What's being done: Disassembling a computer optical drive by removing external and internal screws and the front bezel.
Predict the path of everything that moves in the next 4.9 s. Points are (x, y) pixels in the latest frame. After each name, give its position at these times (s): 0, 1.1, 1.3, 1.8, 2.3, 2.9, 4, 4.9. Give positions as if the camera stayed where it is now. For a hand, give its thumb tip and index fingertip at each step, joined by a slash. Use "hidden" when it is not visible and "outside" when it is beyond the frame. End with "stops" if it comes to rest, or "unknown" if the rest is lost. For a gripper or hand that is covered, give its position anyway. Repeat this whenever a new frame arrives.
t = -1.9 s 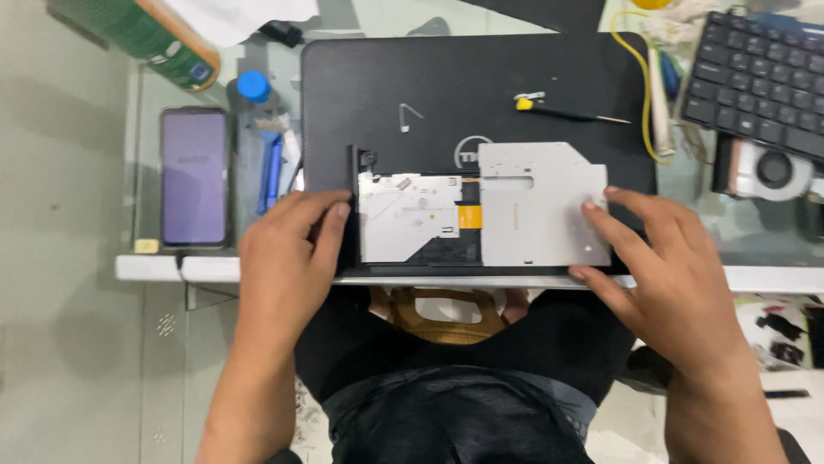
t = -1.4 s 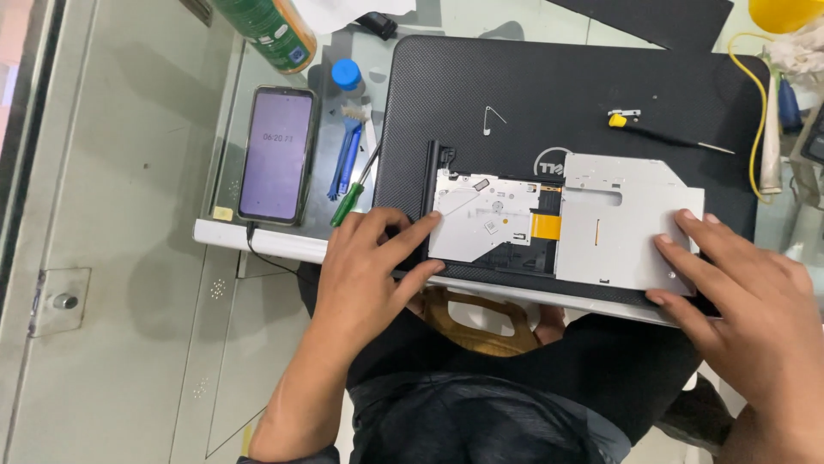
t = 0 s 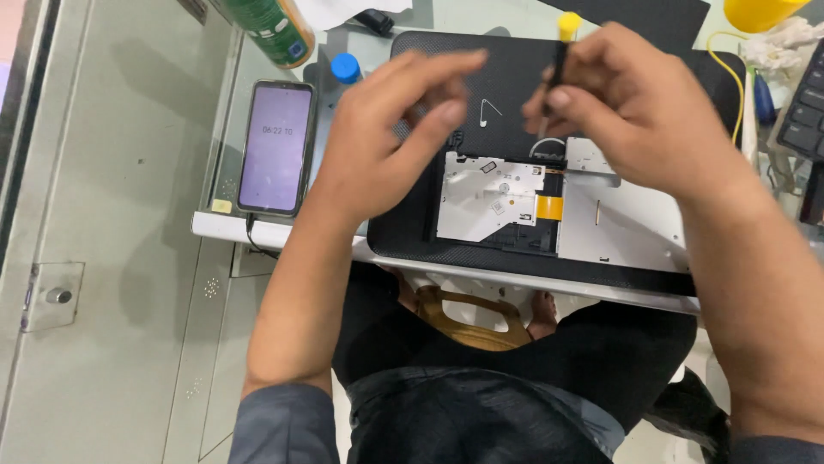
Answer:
black precision screwdriver with yellow cap: (558, 75) (483, 94) (477, 119) (479, 128) (464, 113) (458, 111) (453, 95) (413, 80)
left hand: (459, 103)/(484, 62) (471, 75)/(499, 55) (457, 104)/(494, 75) (469, 122)/(481, 112) (476, 99)/(439, 97) (473, 100)/(449, 103) (470, 102)/(432, 98) (403, 43)/(389, 79)
right hand: (553, 97)/(564, 85) (469, 132)/(481, 128) (459, 146)/(470, 131) (457, 151)/(455, 132) (451, 147)/(469, 140) (452, 152)/(471, 122) (461, 148)/(459, 134) (592, 76)/(594, 78)

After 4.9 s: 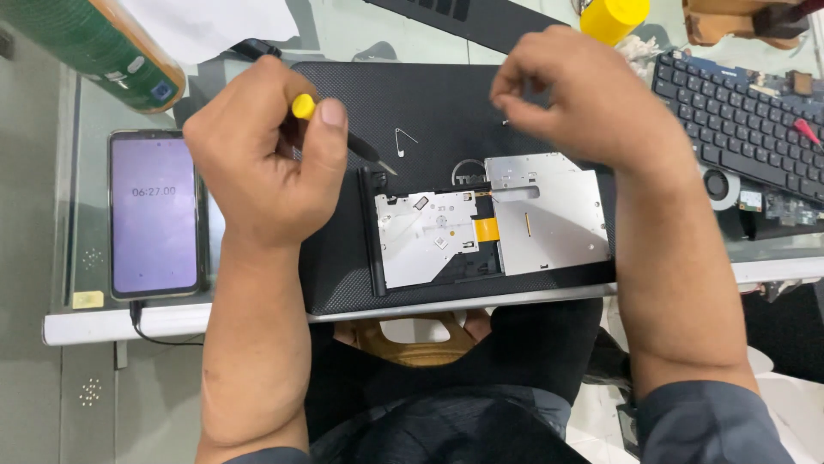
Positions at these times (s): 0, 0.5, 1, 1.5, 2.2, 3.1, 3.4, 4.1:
black precision screwdriver with yellow cap: (345, 137) (367, 154) (391, 172) (392, 173) (417, 200) (400, 196) (393, 194) (438, 136)
left hand: (329, 99)/(310, 134) (367, 112)/(382, 106) (391, 166)/(378, 105) (389, 168)/(397, 128) (393, 204)/(442, 190) (380, 199)/(431, 181) (447, 189)/(407, 165) (379, 211)/(386, 190)
right hand: (504, 102)/(506, 104) (544, 117)/(539, 114) (409, 221)/(404, 218) (393, 208)/(394, 202) (401, 214)/(401, 212) (402, 212)/(398, 224) (410, 206)/(404, 207) (449, 150)/(429, 144)

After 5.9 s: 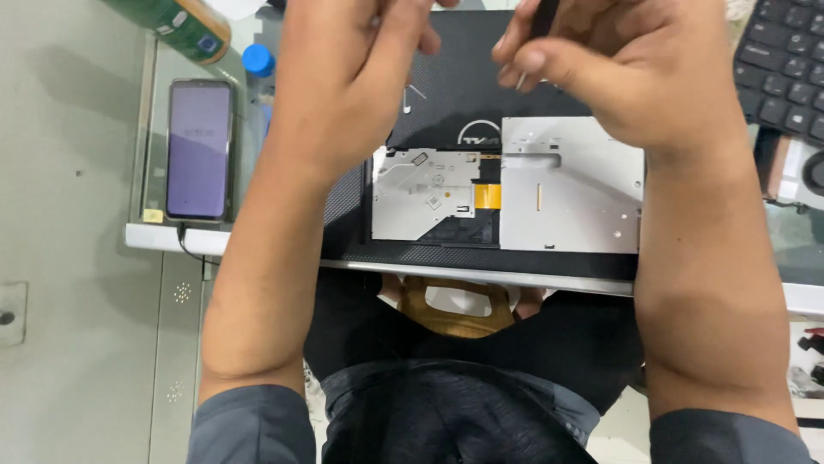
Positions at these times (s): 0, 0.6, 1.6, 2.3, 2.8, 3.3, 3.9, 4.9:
black precision screwdriver with yellow cap: (542, 23) (470, 82) (441, 130) hidden hidden hidden hidden hidden
left hand: outside/(422, 31) (379, 257)/(346, 211) (377, 241)/(354, 214) (401, 119)/(427, 127) (432, 123)/(394, 159) (378, 138)/(407, 139) (467, 129)/(390, 140) (471, 134)/(411, 100)
right hand: (515, 55)/(528, 27) (469, 129)/(459, 100) (436, 148)/(424, 145) (445, 154)/(434, 154) (432, 173)/(450, 145) (432, 176)/(482, 158) (463, 144)/(441, 141) (428, 162)/(427, 140)

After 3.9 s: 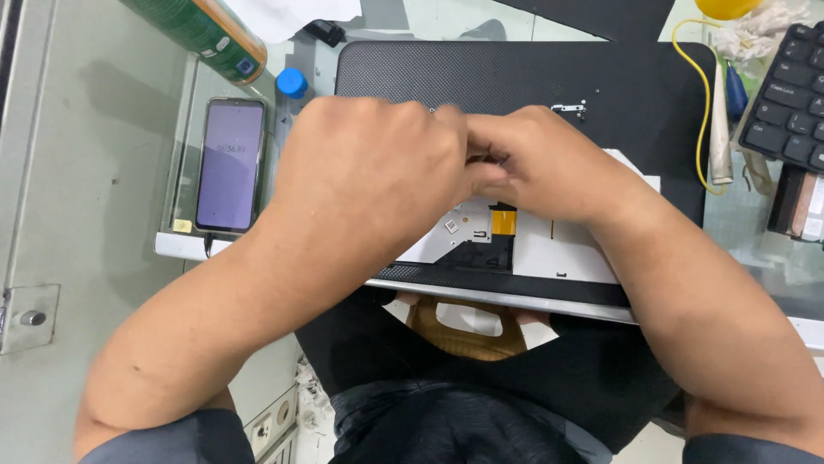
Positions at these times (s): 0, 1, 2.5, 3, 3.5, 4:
left hand: (486, 159)/(411, 168) (489, 165)/(433, 132) (453, 149)/(459, 146) (434, 160)/(475, 152) (425, 176)/(441, 176) (450, 135)/(459, 145)
right hand: (481, 171)/(460, 168) (447, 188)/(446, 166) (471, 182)/(464, 176) (466, 185)/(487, 166) (469, 190)/(473, 192) (467, 185)/(487, 184)

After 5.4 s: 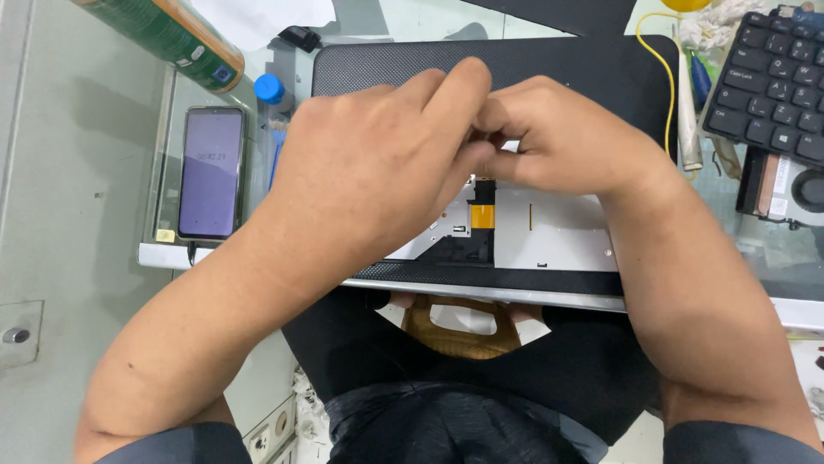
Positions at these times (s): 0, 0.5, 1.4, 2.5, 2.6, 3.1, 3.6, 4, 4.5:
black precision screwdriver with yellow cap: hidden hidden hidden hidden hidden hidden hidden (474, 91) (495, 69)
left hand: (474, 128)/(445, 111) (437, 131)/(457, 125) (435, 138)/(441, 146) (431, 130)/(435, 127) (482, 118)/(422, 148) (506, 148)/(427, 144) (529, 159)/(429, 120) (421, 188)/(417, 181) (425, 175)/(420, 179)
right hand: (470, 154)/(476, 160) (469, 161)/(457, 157) (476, 172)/(489, 189) (463, 182)/(455, 178) (461, 187)/(463, 156) (478, 158)/(504, 157) (488, 156)/(481, 162) (473, 106)/(481, 102) (492, 85)/(502, 82)

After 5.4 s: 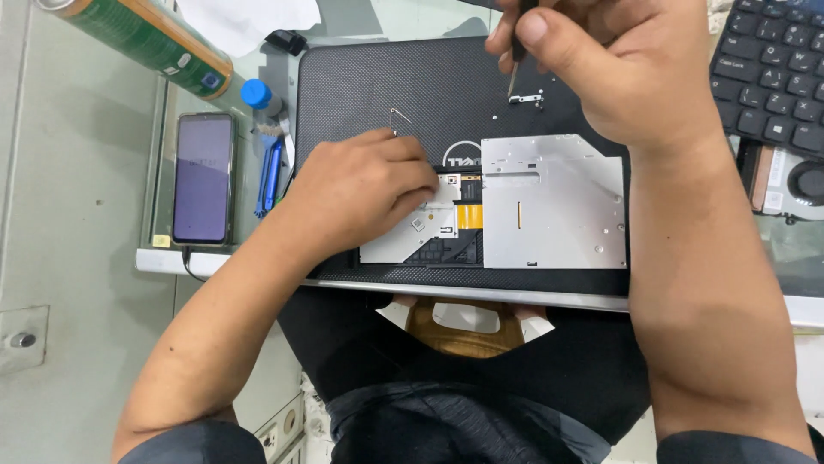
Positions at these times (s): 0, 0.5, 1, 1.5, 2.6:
black precision screwdriver with yellow cap: (521, 32) (526, 28) (544, 25) (545, 10) (533, 16)
left hand: (428, 185)/(427, 186) (448, 171)/(431, 172) (515, 92)/(507, 99) (471, 118)/(497, 128) (480, 123)/(487, 111)
right hand: (522, 16)/(520, 6) (526, 21)/(535, 23) outside/(545, 18) (549, 4)/outside (536, 6)/outside

